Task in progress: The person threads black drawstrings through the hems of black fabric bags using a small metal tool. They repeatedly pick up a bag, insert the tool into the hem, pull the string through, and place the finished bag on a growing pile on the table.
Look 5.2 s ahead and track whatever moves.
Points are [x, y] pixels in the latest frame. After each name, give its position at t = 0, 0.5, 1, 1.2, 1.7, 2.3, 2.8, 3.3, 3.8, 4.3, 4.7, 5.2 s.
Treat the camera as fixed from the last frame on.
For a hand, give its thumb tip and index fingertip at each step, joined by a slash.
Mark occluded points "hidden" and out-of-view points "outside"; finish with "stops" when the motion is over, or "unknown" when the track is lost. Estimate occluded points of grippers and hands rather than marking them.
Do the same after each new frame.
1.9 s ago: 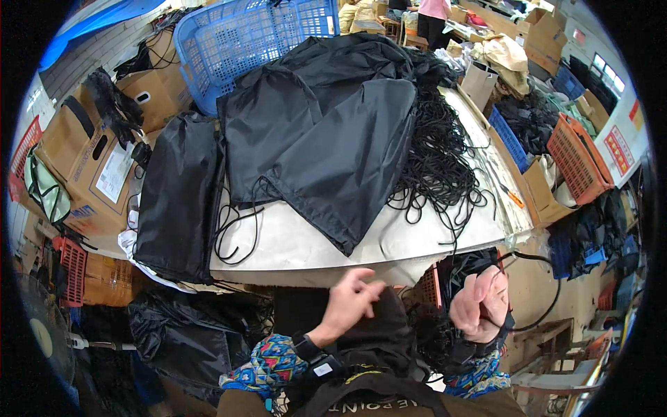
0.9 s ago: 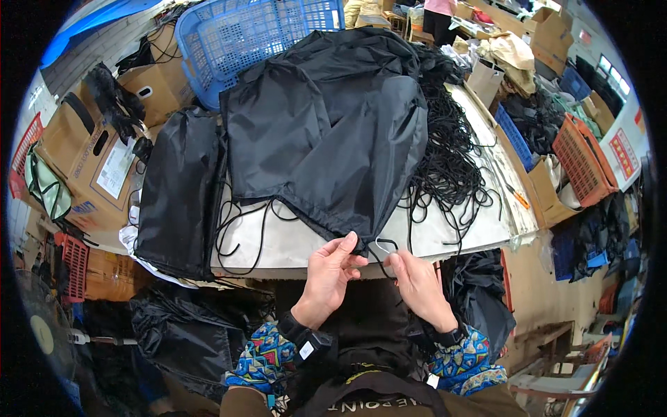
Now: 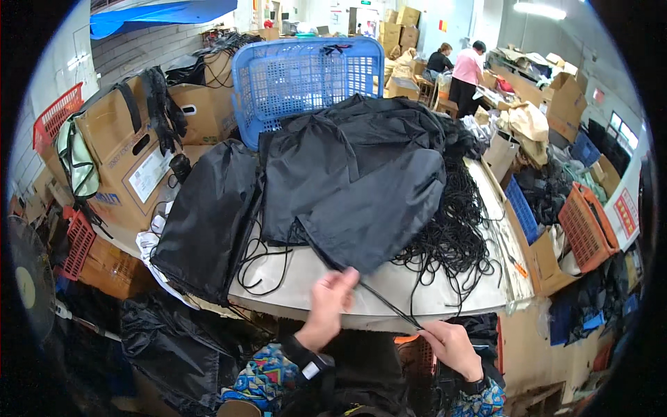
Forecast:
black fabric bag: [372, 212] [393, 231] [408, 230] [421, 233] [428, 249] [415, 240] [390, 258] [395, 246] [397, 243] [397, 245] [408, 239] [416, 241]
thin metal threading tool: [391, 308] [408, 322] [404, 307] [453, 313] [557, 312] [415, 277] [391, 278] [394, 264] [386, 330] [389, 326] [414, 325] [416, 327]
black drawstring: [413, 302] [425, 309] [414, 318] [440, 320] [498, 319] [423, 297] [394, 285] [403, 320] [384, 329] [389, 332] [406, 336] [407, 335]
left hand: [361, 277]/[358, 289] [373, 288]/[378, 304] [393, 288]/[397, 288] [402, 304]/[402, 296] [356, 284]/[360, 277] [392, 319]/[401, 293] [331, 347]/[329, 337] [370, 318]/[367, 325] [374, 294]/[364, 303] [387, 308]/[377, 316] [398, 303]/[395, 310] [392, 293]/[394, 309]
right hand: [418, 334]/[418, 326] [424, 331]/[424, 326] [417, 325]/[412, 330] [423, 315]/[424, 310] [570, 308]/[570, 294] [421, 291]/[414, 294] [394, 285]/[384, 289] [395, 271]/[388, 274] [397, 343]/[396, 333] [394, 336]/[395, 336] [418, 333]/[416, 328] [420, 333]/[414, 333]

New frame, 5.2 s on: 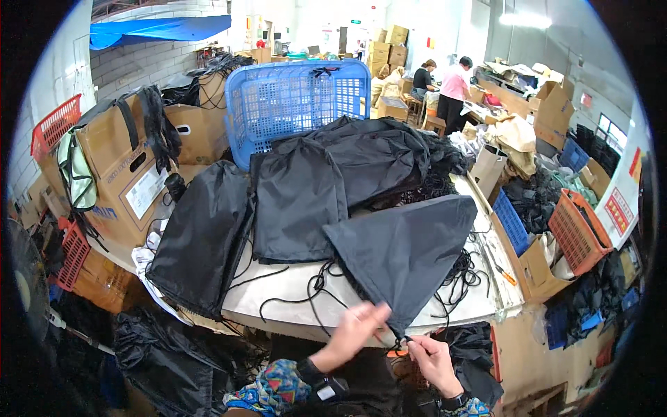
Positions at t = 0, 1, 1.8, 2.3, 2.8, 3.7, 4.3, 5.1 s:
black fabric bag: [401, 255] [413, 299] [420, 278] [324, 237] [247, 212] [369, 253] [354, 265] [323, 298]
thin metal threading tool: [404, 338] [491, 283] [574, 304] [533, 320] [495, 320] [393, 307] [347, 340] [390, 263]
black drawstring: [396, 346] [496, 281] [525, 275] hidden hidden [295, 324] [261, 306] [226, 316]
left hand: [379, 306]/[381, 321] [363, 332]/[364, 326] [371, 268]/[376, 245] [231, 236]/[241, 241] [212, 253]/[230, 246] [328, 299]/[341, 295] [307, 283]/[304, 277] [259, 310]/[258, 308]
right hand: [409, 344]/[403, 344] [459, 283]/[450, 264] [610, 315]/[609, 301] [551, 302]/[551, 295] [570, 320]/[570, 314] [409, 324]/[410, 306] [355, 356]/[362, 328] [398, 272]/[402, 254]

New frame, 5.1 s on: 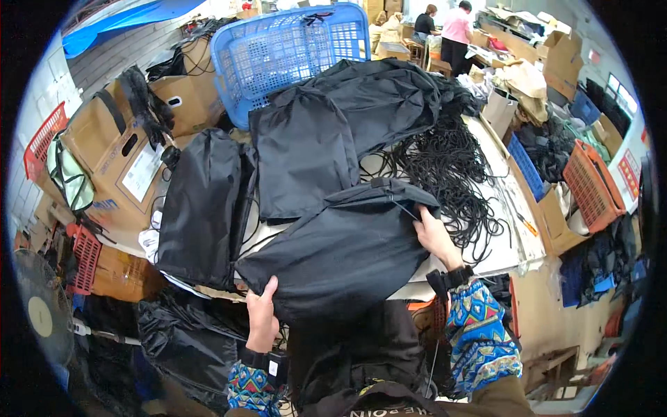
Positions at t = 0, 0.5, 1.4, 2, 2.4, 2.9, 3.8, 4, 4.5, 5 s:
black fabric bag: [339, 255] [180, 225] [190, 192] [204, 194] stops
thin metal threading tool: [409, 212] [443, 218] [405, 290] [395, 250] [434, 207] [333, 237] [427, 220] [423, 222] [437, 213] [467, 224]
black drawstring: hidden [325, 255] [325, 255] [325, 255] [341, 235] [320, 258] [338, 242] [331, 239] [348, 253] [342, 244]
left hand: [272, 275]/[272, 273] [125, 265]/[121, 264] [232, 168]/[235, 156] [291, 222]/[290, 221] [304, 251]/[303, 249] [307, 257]/[305, 247] [283, 246]/[290, 255] [270, 236]/[275, 241] [294, 260]/[289, 240] [258, 256]/[260, 265]
right hand: [417, 221]/[420, 201] [440, 238]/[439, 220] [424, 287]/[418, 264] [413, 257]/[408, 235] [451, 214]/[449, 211] [338, 263]/[338, 263] [387, 236]/[397, 254] [391, 235]/[401, 253] [411, 226]/[415, 245] [471, 197]/[469, 211]

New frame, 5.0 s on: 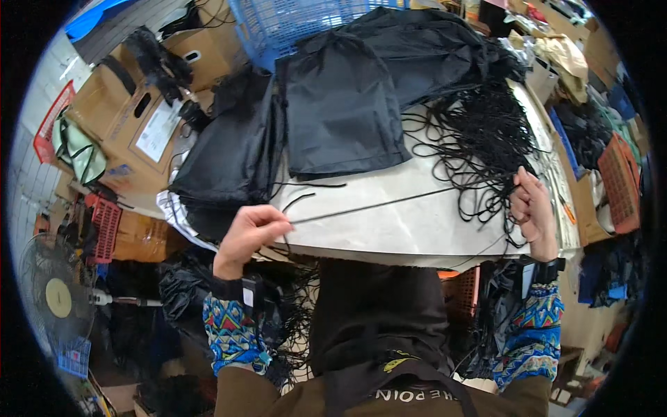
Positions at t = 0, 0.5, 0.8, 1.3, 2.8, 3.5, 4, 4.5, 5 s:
thin metal threading tool: [516, 198] [540, 172] [532, 179] [454, 205] [469, 222] [426, 274] [424, 274] [425, 280] [457, 274]
black drawstring: [380, 205] [367, 178] [510, 199] [451, 201] [504, 295] [474, 303] [475, 305] [472, 300] [462, 263]
left hand: [286, 217]/[289, 227] [196, 175]/[203, 187] [224, 162]/[219, 158] [443, 211]/[447, 205] [138, 335]/[140, 353] [401, 262]/[406, 259] [401, 265]/[404, 265] [404, 260]/[410, 255] [411, 269]/[407, 267]
right hand: [522, 168]/[519, 184] [546, 168]/[545, 182] [523, 177]/[518, 190] [451, 218]/[447, 232] [473, 243]/[459, 239] [442, 295]/[433, 290] [446, 302]/[439, 283] [447, 296]/[439, 280] [458, 283]/[449, 283]

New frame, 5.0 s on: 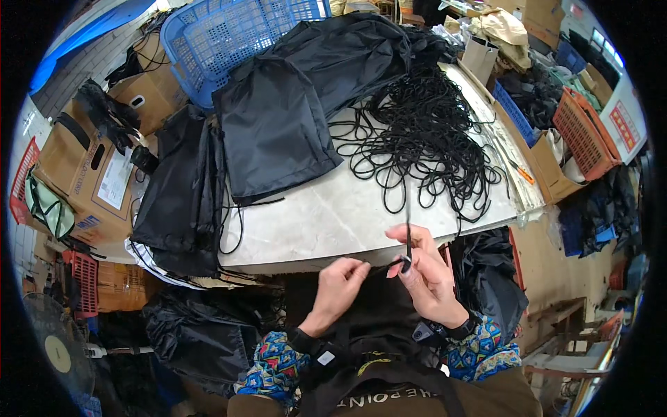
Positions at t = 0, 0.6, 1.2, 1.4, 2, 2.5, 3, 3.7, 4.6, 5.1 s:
black fabric bag: [276, 130] [276, 130] [276, 130] [276, 130] [273, 131] [378, 181] [380, 174] [379, 172] [369, 173] [365, 171]
thin metal threading tool: [396, 263] [404, 245] [403, 252] [409, 251] [438, 218] [393, 246] [388, 250] [392, 261] [422, 251] [428, 259]
black drawstring: [406, 250] [391, 230] [385, 233] [388, 230] [434, 207] [438, 238] [417, 241] [423, 238] [450, 240] [438, 234]
left hand: [365, 267]/[362, 266] [401, 252]/[398, 222] [393, 258]/[401, 236] [381, 245]/[394, 247] [320, 179]/[314, 156] [325, 255]/[326, 260] [369, 255]/[375, 260] [367, 246]/[373, 248] [396, 251]/[399, 257] [358, 220]/[369, 235]
right hand: [398, 270]/[391, 273] [419, 249]/[417, 248] [414, 262]/[405, 261] [427, 267]/[416, 271] [450, 233]/[439, 235] [389, 249]/[377, 232] [382, 263]/[395, 268] [404, 272]/[405, 273] [440, 262]/[438, 254] [434, 268]/[433, 260]

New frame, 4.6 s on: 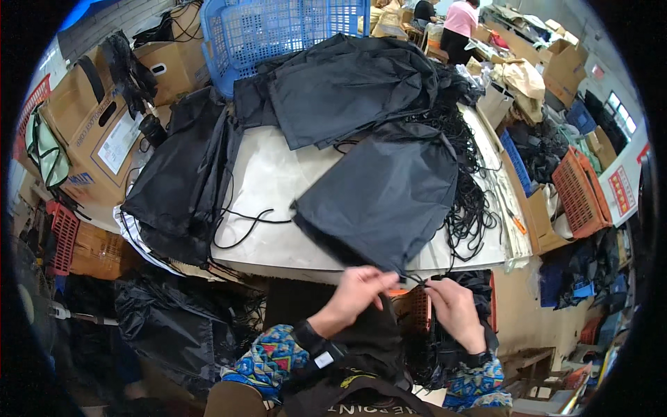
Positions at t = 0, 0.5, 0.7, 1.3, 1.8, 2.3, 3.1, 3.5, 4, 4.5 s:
black fabric bag: [386, 198] [384, 196] [412, 205] [421, 203] [457, 169] [419, 198] [443, 210] [448, 209] [448, 213] [438, 212]
thin metal threading tool: [415, 279] [420, 288] [416, 291] [398, 283] [493, 317] [543, 331] [417, 273] [410, 300] [413, 295] [424, 303]
black drawstring: [443, 273] [433, 266] [451, 270] [414, 277] [437, 241] [506, 322] [442, 277] [430, 287] [429, 289] [413, 309]
left hand: [392, 275]/[393, 281] [363, 240]/[369, 256] [355, 229]/[367, 243] [376, 232]/[374, 235] [389, 234]/[394, 222] [333, 225]/[345, 216] [397, 282]/[401, 287] [395, 271]/[396, 275] [411, 289]/[411, 292] [391, 254]/[393, 265]
right hand: [431, 292]/[430, 285] [425, 296]/[424, 289] [421, 292]/[420, 288] [400, 302]/[394, 300] [468, 234]/[471, 211] [567, 329]/[567, 324] [415, 292]/[415, 291] [416, 316]/[419, 317] [411, 305]/[416, 303] [429, 313]/[431, 300]

